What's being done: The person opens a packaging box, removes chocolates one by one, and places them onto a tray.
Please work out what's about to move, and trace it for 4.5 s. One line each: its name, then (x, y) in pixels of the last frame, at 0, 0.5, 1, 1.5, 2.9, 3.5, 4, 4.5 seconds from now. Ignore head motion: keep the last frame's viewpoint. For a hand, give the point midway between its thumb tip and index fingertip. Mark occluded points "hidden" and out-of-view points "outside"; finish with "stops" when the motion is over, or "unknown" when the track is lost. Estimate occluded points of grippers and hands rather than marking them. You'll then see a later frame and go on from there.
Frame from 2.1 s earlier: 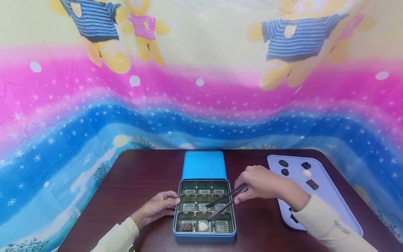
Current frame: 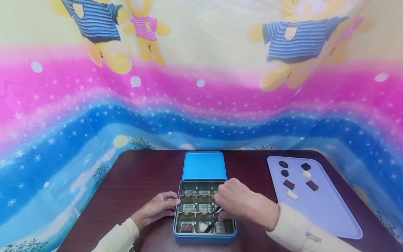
metal tongs: (215, 215) (215, 215) (216, 213) (218, 211) (251, 182) (275, 172) (294, 169) (315, 174)
white heart-shaped chocolate: (203, 228) (202, 227) (201, 227) (203, 224) (226, 187) (247, 173) (267, 168) (288, 171)
right hand: (226, 216) (226, 215) (228, 215) (232, 212) (262, 184) (286, 175) (307, 173) (328, 181)

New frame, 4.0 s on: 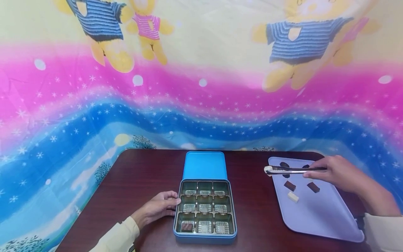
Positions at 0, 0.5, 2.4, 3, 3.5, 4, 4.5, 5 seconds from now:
metal tongs: (296, 170) (317, 175) hidden (321, 174) (295, 170) (252, 181) (220, 197) (207, 208)
white heart-shaped chocolate: (268, 169) (289, 173) (314, 196) stops
right hand: (309, 175) (330, 182) unknown

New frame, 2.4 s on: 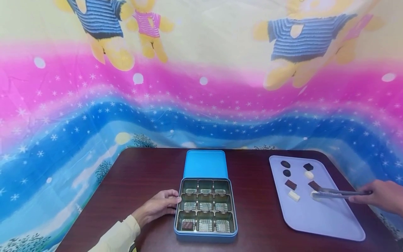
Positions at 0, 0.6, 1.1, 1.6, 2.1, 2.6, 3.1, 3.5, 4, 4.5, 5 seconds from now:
metal tongs: hidden (322, 173) (296, 169) (253, 180) (221, 196) (207, 207) (204, 209) (201, 211) (197, 212) (194, 213) (193, 213)

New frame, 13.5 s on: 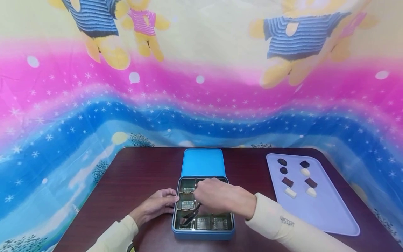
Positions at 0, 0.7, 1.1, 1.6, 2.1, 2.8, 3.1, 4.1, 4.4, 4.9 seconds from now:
metal tongs: (194, 211) (205, 198) (213, 186) (231, 172) (250, 162) (279, 159) (289, 159) (309, 169) (311, 171) (312, 172)
brown rectangular chocolate: (184, 221) (187, 208) (194, 193) (210, 176) (228, 164) (258, 159) (267, 160) (293, 170) (295, 172) (297, 175)
right hand: (205, 209) (216, 201) (226, 190) (242, 176) (262, 165) (290, 163) (299, 164) (323, 173) (325, 175) (326, 176)

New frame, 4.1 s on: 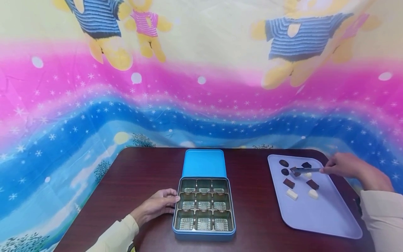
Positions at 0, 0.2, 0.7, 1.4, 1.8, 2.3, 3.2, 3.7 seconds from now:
metal tongs: (311, 170) (312, 172) (313, 174) (311, 169) (298, 159) (278, 157) (254, 169) (248, 174)
brown rectangular chocolate: (295, 171) (297, 174) (299, 176) stops
right hand: (325, 175) (327, 177) (328, 178) (328, 175) (313, 166) (292, 165) (264, 175) (257, 179)

